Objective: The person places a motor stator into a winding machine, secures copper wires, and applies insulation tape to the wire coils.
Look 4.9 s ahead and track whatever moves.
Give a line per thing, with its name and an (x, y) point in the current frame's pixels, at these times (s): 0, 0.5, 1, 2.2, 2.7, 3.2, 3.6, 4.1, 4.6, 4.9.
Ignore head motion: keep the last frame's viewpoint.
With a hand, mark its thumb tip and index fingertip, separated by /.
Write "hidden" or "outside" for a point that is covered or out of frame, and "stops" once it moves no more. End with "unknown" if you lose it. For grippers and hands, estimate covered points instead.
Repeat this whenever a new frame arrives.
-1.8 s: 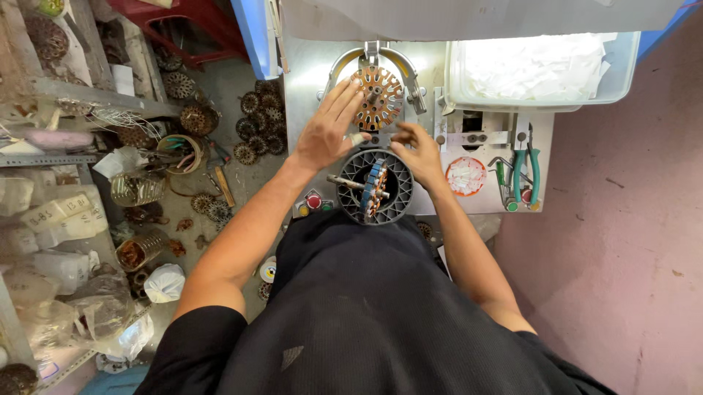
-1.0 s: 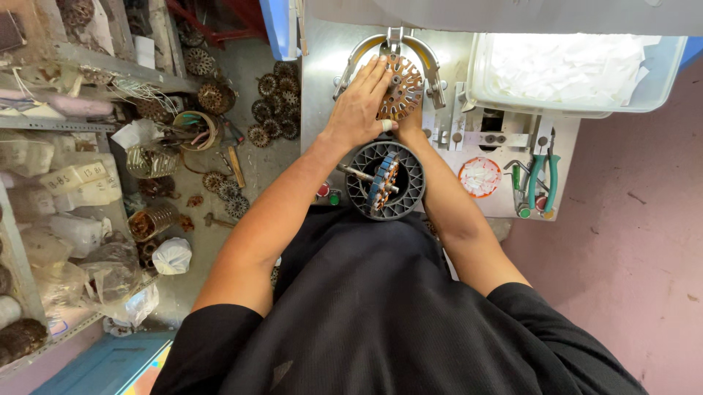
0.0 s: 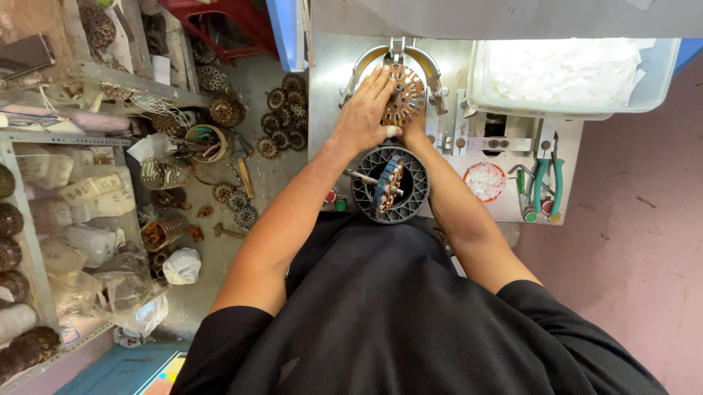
orange slotted motor stator: (399, 94) (393, 95) (390, 99) (386, 89) (386, 89) (386, 89) (386, 89) (401, 70) stops
left hand: (398, 134)/(391, 74) (395, 136)/(389, 77) (392, 133)/(378, 77) (330, 208)/(319, 195) (323, 202)/(319, 192) (328, 199)/(320, 182) (370, 130)/(359, 94) (404, 103)/(383, 51) (406, 105)/(387, 53) (407, 106)/(388, 56)
right hand: (386, 97)/(390, 78) (381, 102)/(387, 80) (384, 122)/(400, 96) (422, 76)/(412, 61) (415, 138)/(413, 130) (420, 107)/(418, 99) (414, 117)/(410, 108) (391, 102)/(394, 82) (391, 100)/(396, 82) (417, 119)/(415, 106)

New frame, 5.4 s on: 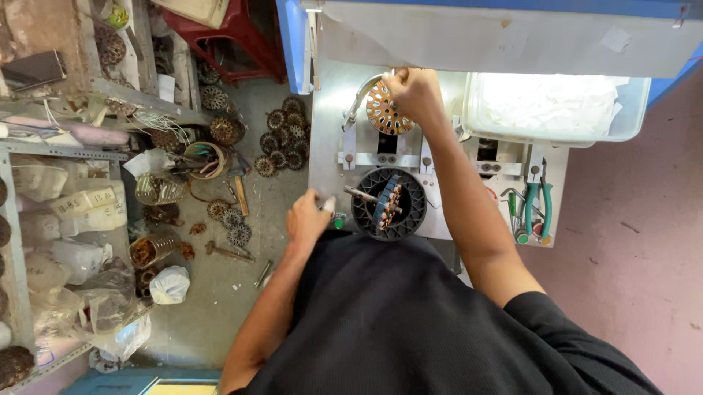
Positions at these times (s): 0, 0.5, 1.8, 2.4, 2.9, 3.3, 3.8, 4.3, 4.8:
left hand: (332, 197)/(321, 199) (342, 218)/(333, 202) (380, 153)/(378, 155) (376, 194)/(380, 191) (350, 190)/(353, 189) (335, 188)/(338, 186) (270, 202)/(275, 194) (238, 203)/(241, 197) (246, 206)/(252, 199)
right hand: (387, 75)/(394, 83) (406, 167)/(404, 157) (385, 197)/(379, 195) (417, 86)/(414, 85) (394, 102)/(393, 100) (416, 90)/(418, 93) (421, 86)/(420, 87) (406, 87)/(407, 88) (406, 97)/(409, 96)

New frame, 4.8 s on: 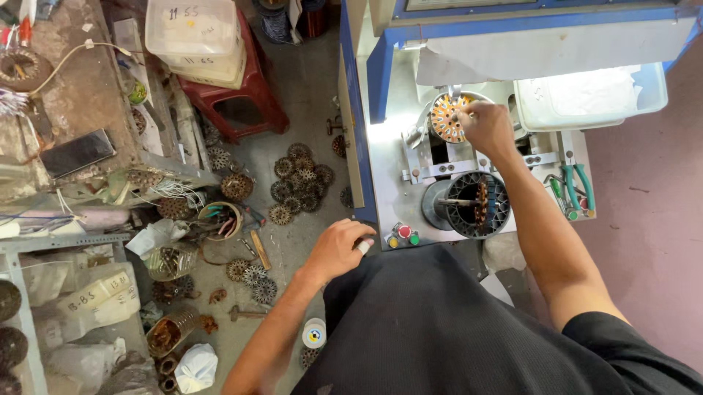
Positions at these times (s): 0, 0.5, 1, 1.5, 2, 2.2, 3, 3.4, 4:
small metal hex key: hidden hidden hidden hidden (461, 156) (458, 152) (460, 153) (456, 146) (463, 140)
left hand: (369, 242)/(371, 235) (406, 224)/(407, 217) (442, 191)/(442, 184) (438, 159)/(440, 157) (452, 149)/(453, 147) (438, 135)/(436, 133) (430, 137)/(431, 136) (427, 137)/(425, 134) (425, 135)/(423, 134)
right hand: (468, 111)/(468, 110) (482, 96)/(479, 95) (473, 118)/(472, 119) (485, 189)/(488, 186) (466, 164)/(465, 167) (463, 156)/(462, 157) (462, 156)/(461, 152) (465, 144)/(467, 141) (463, 149)/(465, 145)

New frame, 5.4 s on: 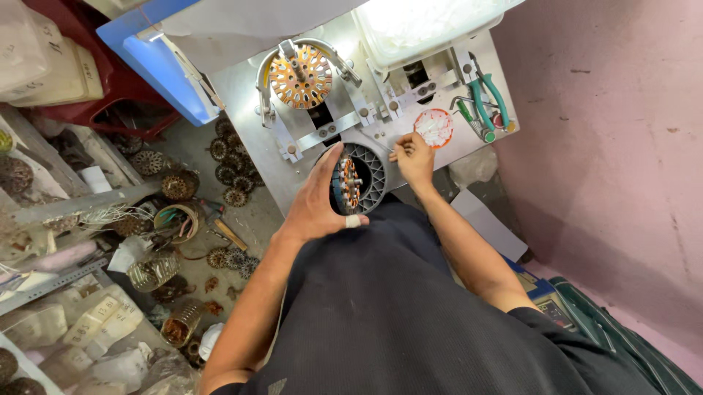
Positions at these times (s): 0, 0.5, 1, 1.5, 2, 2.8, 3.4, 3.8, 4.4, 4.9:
blue-edged wound stator with shaft: (346, 184) (355, 179) (363, 182) (359, 177) (360, 174) (349, 168) (340, 162) stops
bunch of white insulation strips: hidden hidden hidden hidden outside (462, 13) (412, 160) (409, 165) (366, 201) hidden
small white insulation strip: hidden hidden hidden hidden hidden hidden hidden (343, 184) (323, 189) (317, 187)
left hand: (368, 224)/(339, 142) (377, 223)/(337, 145) (380, 225)/(345, 152) (386, 218)/(343, 149) (380, 212)/(341, 156) (388, 159)/(399, 131) (382, 197)/(387, 191) (340, 195)/(342, 179) (319, 192)/(316, 183) (307, 192)/(305, 185)

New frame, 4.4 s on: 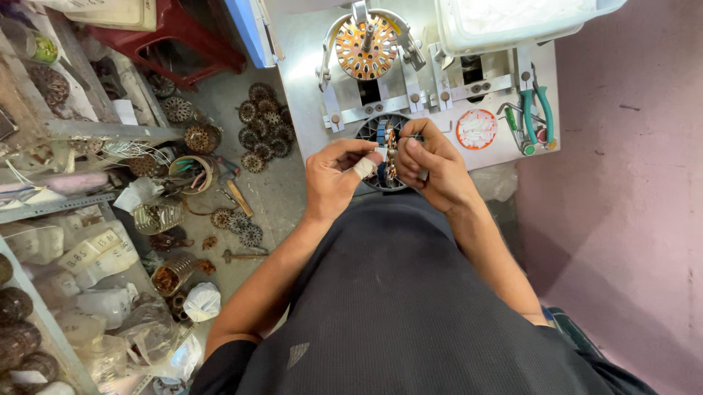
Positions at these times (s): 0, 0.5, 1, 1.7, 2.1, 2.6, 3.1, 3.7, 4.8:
blue-edged wound stator with shaft: (387, 146) (387, 146) (387, 146) (380, 149) (380, 145) (382, 149) (380, 145) (372, 130) (372, 130)
bunch of white insulation strips: (423, 174) hidden hidden hidden hidden hidden hidden (400, 151) hidden
right hand: (413, 139)/(408, 142) (385, 155)/(389, 150) (381, 168)/(383, 149) (384, 151)/(381, 142) (381, 147)/(383, 140) (384, 154)/(387, 145) (387, 156)/(388, 148) (391, 156)/(392, 141) (389, 155)/(393, 152)

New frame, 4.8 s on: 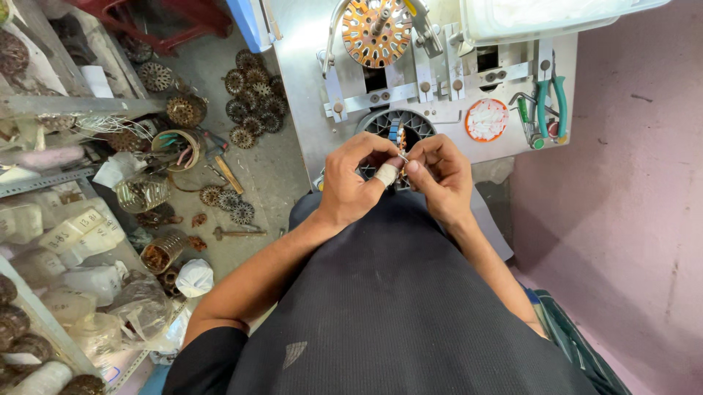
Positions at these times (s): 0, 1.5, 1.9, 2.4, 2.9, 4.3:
blue-edged wound stator with shaft: (397, 138) (400, 153) (401, 150) (399, 152) hidden (402, 137)
left hand: (394, 160)/(393, 151) (401, 188)/(411, 126) (391, 157)/(386, 130) (384, 157)/(388, 150) (411, 170)/(414, 154) (398, 171)/(399, 166)
right hand: (411, 162)/(414, 157) (412, 157)/(410, 148) (415, 164)/(421, 139) (408, 156)/(412, 148) (459, 126)/(418, 111) (412, 164)/(418, 158)

